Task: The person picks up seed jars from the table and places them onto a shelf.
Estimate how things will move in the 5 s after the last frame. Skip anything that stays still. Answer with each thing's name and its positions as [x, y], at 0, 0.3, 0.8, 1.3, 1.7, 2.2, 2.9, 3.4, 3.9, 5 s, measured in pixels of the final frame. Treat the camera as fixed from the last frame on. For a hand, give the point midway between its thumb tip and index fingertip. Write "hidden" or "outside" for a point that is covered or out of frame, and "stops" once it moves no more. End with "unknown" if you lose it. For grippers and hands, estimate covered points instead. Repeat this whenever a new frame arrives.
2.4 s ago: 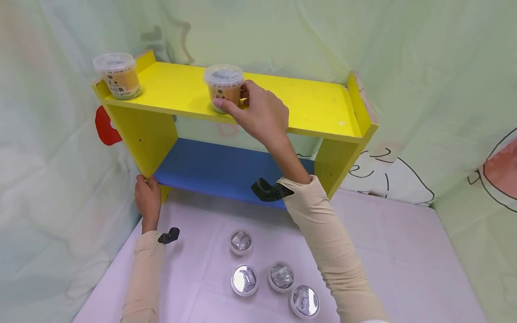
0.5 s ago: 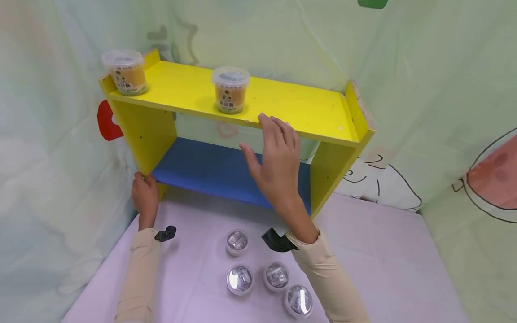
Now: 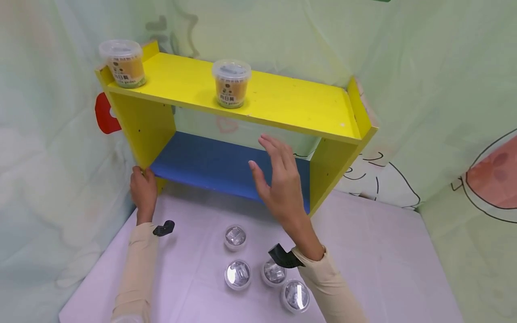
right hand: [267, 151] [264, 164] [261, 189] [256, 217] [254, 229] [250, 236] [249, 237] [248, 236] [247, 237] [249, 227]

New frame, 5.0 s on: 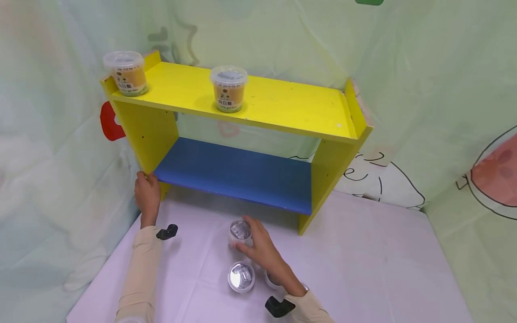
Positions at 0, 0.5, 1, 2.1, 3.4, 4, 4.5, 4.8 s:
seed jar with orange label: [240, 233] [244, 226] [251, 218] [272, 202] [307, 166] [301, 163] [301, 163] [294, 165]
right hand: [251, 229] [253, 221] [261, 211] [283, 195] [322, 154] [316, 150] [316, 150] [308, 153]

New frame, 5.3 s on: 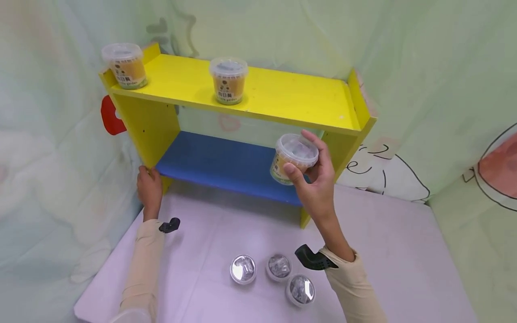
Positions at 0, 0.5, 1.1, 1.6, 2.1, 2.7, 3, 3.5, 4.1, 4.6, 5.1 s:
seed jar with orange label: [293, 159] [313, 135] [330, 111] [333, 108] [329, 103] [330, 102] [332, 101] [334, 98] [337, 98] [339, 98] [341, 98]
right hand: [307, 148] [328, 123] [344, 101] [341, 99] [336, 98] [338, 101] [344, 97] [348, 97] [351, 98] [350, 96] [355, 93]

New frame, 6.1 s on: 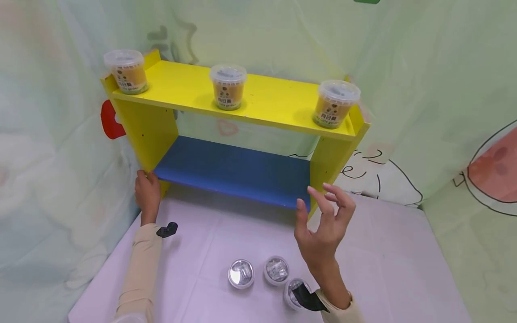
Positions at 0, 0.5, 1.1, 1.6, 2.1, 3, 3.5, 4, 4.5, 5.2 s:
seed jar with purple label: [241, 274] [241, 274] [241, 274] [240, 272] [239, 273] [268, 219] [295, 198] [306, 191] [304, 186] [302, 184]
right hand: [317, 195] [272, 234] [255, 272] [252, 275] [248, 273] [274, 220] [301, 197] [312, 191] [309, 187] [302, 183]

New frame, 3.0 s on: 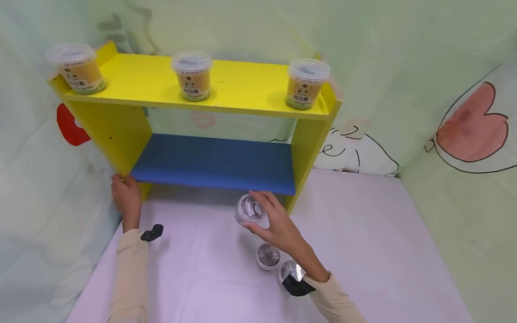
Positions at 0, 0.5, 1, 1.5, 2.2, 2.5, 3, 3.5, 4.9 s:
seed jar with purple label: [250, 210] [275, 186] [285, 177] [284, 173] [281, 171] [281, 170] [280, 169] [280, 167] [265, 167]
right hand: [259, 209] [283, 184] [293, 177] [290, 173] [283, 169] [284, 168] [285, 167] [286, 166] [272, 166]

